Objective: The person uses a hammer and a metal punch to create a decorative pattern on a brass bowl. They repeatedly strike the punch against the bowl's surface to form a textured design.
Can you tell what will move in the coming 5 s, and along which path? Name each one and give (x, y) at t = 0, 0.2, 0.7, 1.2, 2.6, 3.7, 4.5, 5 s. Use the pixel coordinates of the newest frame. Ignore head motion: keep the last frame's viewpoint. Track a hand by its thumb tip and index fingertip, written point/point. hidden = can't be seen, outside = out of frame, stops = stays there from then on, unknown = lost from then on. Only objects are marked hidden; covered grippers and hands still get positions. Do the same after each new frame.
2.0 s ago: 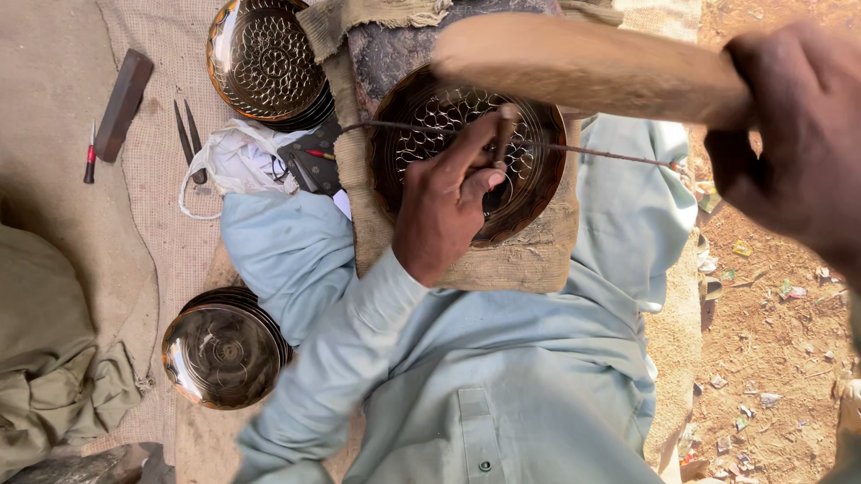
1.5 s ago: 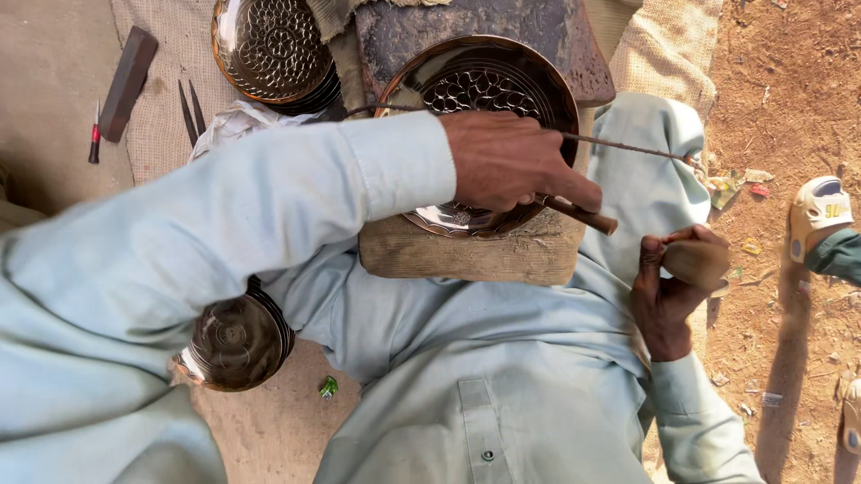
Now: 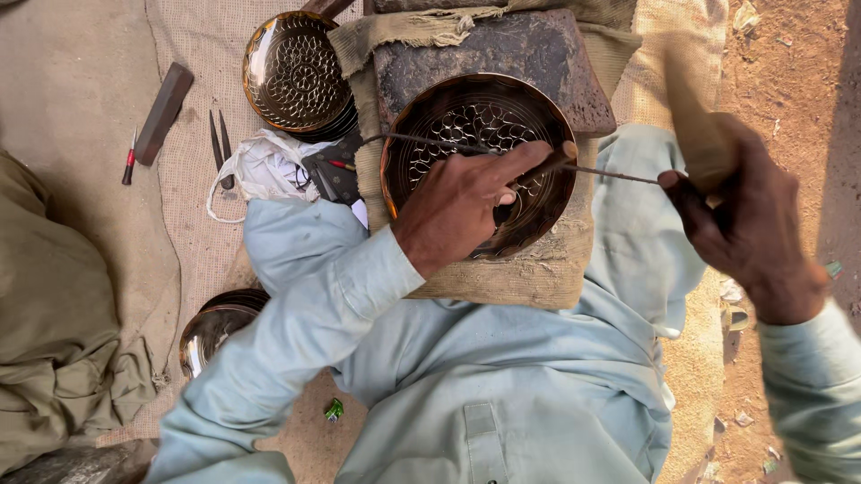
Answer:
wooden mallet: (700, 128) (672, 72) (508, 120) (575, 84) (705, 266) (678, 300) (774, 131) (571, 90)
metal punch: (545, 164) (505, 154) (460, 179) (496, 159) (572, 197) (592, 219) (541, 136) (480, 144)
left hand: (507, 191)/(551, 141) (494, 188)/(502, 133) (482, 193)/(453, 165) (503, 193)/(489, 135) (520, 204)/(601, 173) (537, 201)/(624, 207) (509, 167)/(543, 111) (493, 165)/(470, 120)
right hand: (671, 185)/(689, 133) (677, 155)/(674, 72) (629, 129)/(570, 59) (639, 127)/(671, 72) (632, 316)/(684, 284) (623, 327)/(675, 313) (714, 188)/(742, 140) (657, 152)/(645, 96)

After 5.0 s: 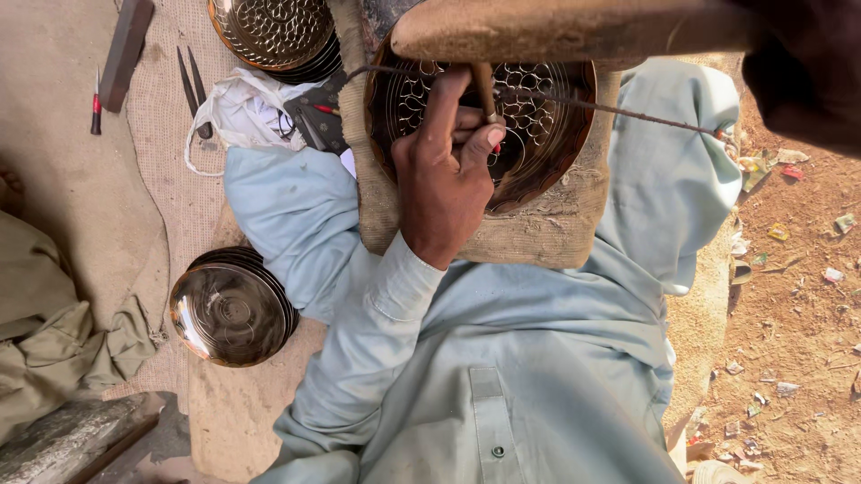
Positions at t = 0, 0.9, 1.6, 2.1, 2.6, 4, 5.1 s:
wooden mallet: (592, 27) (511, 38) (765, 94) (689, 216) (754, 273) (676, 43) (488, 42)
metal punch: (486, 94) (472, 110) (562, 99) (609, 173) (600, 202) (502, 111) (438, 131)
dark patterned brass bowl: (480, 108) (479, 107) (473, 109) (483, 105) (487, 101) (490, 113) (494, 121)
left hand: (499, 119)/(474, 63) (499, 123)/(452, 80) (524, 132)/(562, 66) (548, 157)/(642, 155) (545, 169)/(614, 188) (487, 158)/(502, 77) (471, 158)/(428, 111)
right hand: (688, 101)/(680, 31) (676, 50)/(669, 26) (718, 161)/(748, 134) (675, 226)/(714, 225) (689, 224)/(726, 225) (668, 136)/(716, 77) (654, 71)/(643, 5)

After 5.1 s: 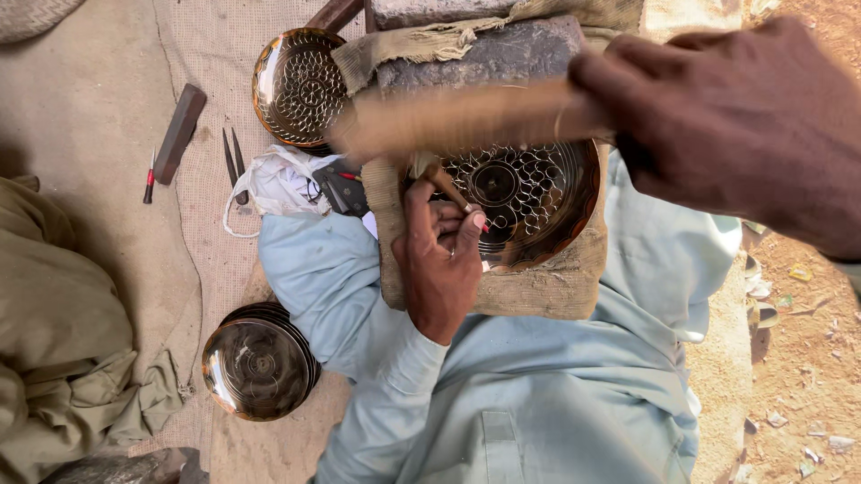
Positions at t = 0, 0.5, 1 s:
wooden mallet: (491, 118) (515, 136) (539, 137)
metal punch: (451, 191) (469, 193) (484, 193)
left hand: (481, 212)/(442, 175) (496, 209)/(456, 168) (499, 210)/(470, 159)
right hand: (632, 138)/(619, 87) (649, 132)/(620, 75) (666, 154)/(645, 95)

